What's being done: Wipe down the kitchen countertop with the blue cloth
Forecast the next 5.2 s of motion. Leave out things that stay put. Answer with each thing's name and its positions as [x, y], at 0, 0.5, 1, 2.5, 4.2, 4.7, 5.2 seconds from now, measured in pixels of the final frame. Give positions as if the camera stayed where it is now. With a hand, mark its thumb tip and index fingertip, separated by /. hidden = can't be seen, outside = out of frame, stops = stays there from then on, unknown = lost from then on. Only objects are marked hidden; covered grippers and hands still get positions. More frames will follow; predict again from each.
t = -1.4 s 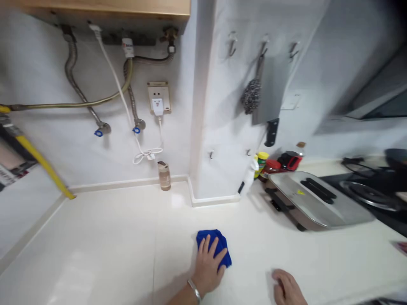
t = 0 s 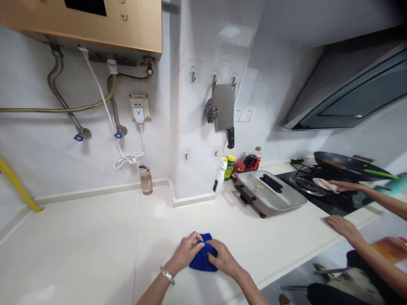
blue cloth: [203, 253] [217, 217] [205, 252] [196, 265] [243, 224] [232, 191] [234, 191]
left hand: [203, 245]/[202, 245] [208, 216]/[208, 214] [192, 277]/[193, 272] unknown
right hand: [210, 255]/[203, 249] [222, 224]/[218, 218] [211, 279]/[208, 279] [221, 237]/[218, 240] [234, 225]/[236, 214] [226, 192]/[227, 187] [225, 189]/[227, 185]

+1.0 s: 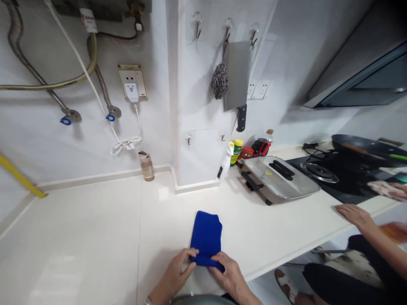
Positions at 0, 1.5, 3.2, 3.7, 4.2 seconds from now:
blue cloth: [207, 239] [198, 253] [247, 210] [237, 177] [239, 177]
right hand: [213, 265]/[210, 263] [224, 228]/[220, 229] [237, 211]/[239, 200] [230, 177]/[231, 172] [229, 175]/[231, 171]

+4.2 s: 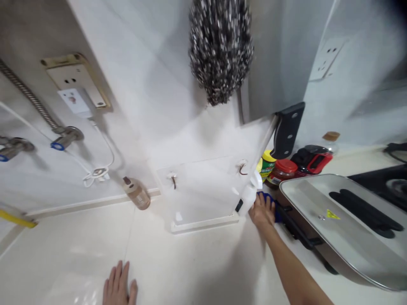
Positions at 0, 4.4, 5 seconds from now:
blue cloth: [270, 208] outside hidden

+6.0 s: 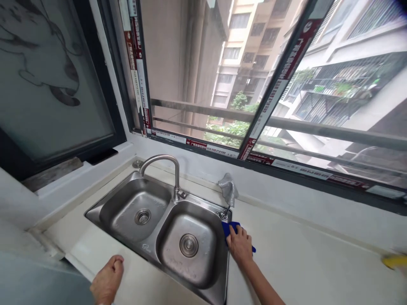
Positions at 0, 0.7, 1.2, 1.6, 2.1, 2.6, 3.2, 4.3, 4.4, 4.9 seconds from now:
blue cloth: [237, 234] [231, 231] [230, 233] [222, 237] [205, 208] [204, 204] [209, 210] [247, 233] [245, 226] [243, 219]
right hand: [232, 235]/[231, 226] [224, 236]/[224, 224] [224, 236]/[222, 225] [218, 237]/[214, 238] [207, 207]/[206, 201] [203, 213]/[203, 204] [214, 219]/[210, 214] [238, 240]/[237, 226] [238, 233]/[236, 220] [233, 223]/[231, 213]

